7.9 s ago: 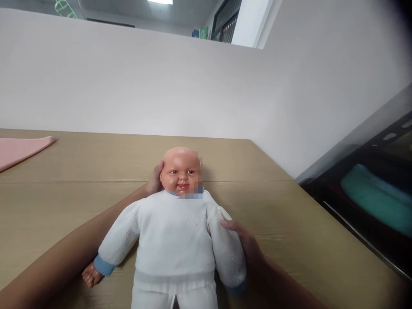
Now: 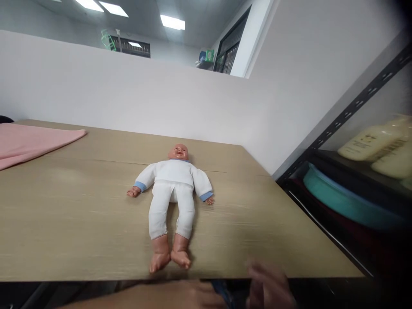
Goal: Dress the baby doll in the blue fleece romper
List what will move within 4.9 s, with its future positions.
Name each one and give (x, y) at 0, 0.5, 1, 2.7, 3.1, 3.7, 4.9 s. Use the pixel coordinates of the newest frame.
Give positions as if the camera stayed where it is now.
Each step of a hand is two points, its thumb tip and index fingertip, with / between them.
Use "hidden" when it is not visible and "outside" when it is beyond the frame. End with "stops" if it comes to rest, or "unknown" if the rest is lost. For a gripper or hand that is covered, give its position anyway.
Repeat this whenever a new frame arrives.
blue fleece romper: (222, 294) (222, 294) outside outside hidden outside (166, 275)
left hand: outside outside/(206, 276) outside/(178, 282) (154, 280)/(181, 237) (149, 255)/(169, 248) (153, 251)/(157, 253) (149, 253)/(153, 241)

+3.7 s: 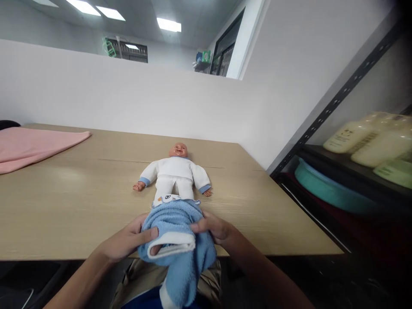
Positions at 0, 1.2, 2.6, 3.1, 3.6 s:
blue fleece romper: (178, 240) (172, 246) (173, 206) (181, 204) (189, 187)
left hand: (161, 228)/(163, 234) (155, 238)/(158, 229) (157, 211)/(158, 205) (176, 196)/(177, 186) (188, 195)/(190, 196)

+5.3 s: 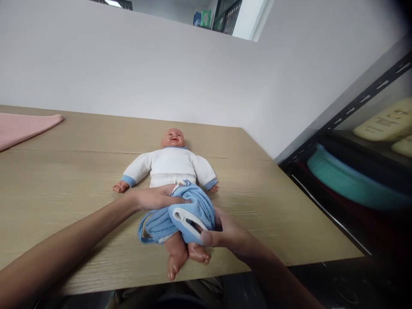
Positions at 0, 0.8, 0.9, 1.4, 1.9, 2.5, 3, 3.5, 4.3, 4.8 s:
blue fleece romper: (183, 215) (195, 234) (195, 240) (196, 240) (191, 233) (192, 234) (189, 226) (187, 226) (185, 220) (185, 225)
left hand: (197, 208)/(196, 211) (189, 230)/(192, 219) (186, 231)/(192, 219) (183, 237)/(193, 215) (185, 236)/(198, 211) (190, 240)/(202, 209) (194, 227)/(196, 210) (194, 233)/(195, 209) (187, 226)/(197, 213) (187, 234)/(191, 207)

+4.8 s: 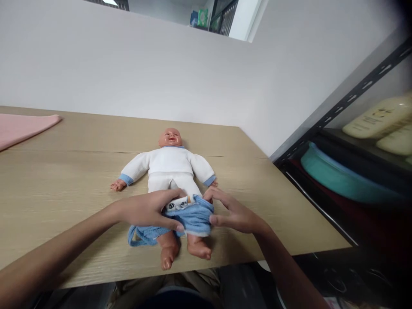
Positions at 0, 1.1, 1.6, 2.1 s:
blue fleece romper: (182, 219) (173, 189) (177, 190) (175, 186)
left hand: (184, 227)/(188, 203) (160, 163)/(158, 167) (155, 168)/(153, 171) (158, 164)/(155, 169)
right hand: (203, 221)/(204, 209) (187, 158)/(191, 162) (196, 165)/(192, 170) (187, 169)/(191, 171)

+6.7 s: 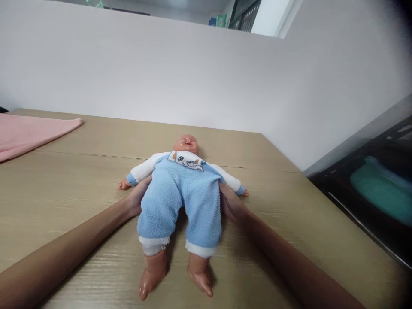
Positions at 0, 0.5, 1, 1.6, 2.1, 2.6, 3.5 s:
blue fleece romper: (182, 196) (186, 200) (186, 204) (187, 203) (183, 196) (183, 191) (180, 195)
right hand: (215, 178)/(209, 180) (215, 178)/(213, 185) (211, 179)/(212, 184) (199, 171)/(203, 178) (157, 154)/(155, 156) (146, 173)/(140, 173) (165, 150)/(160, 156)

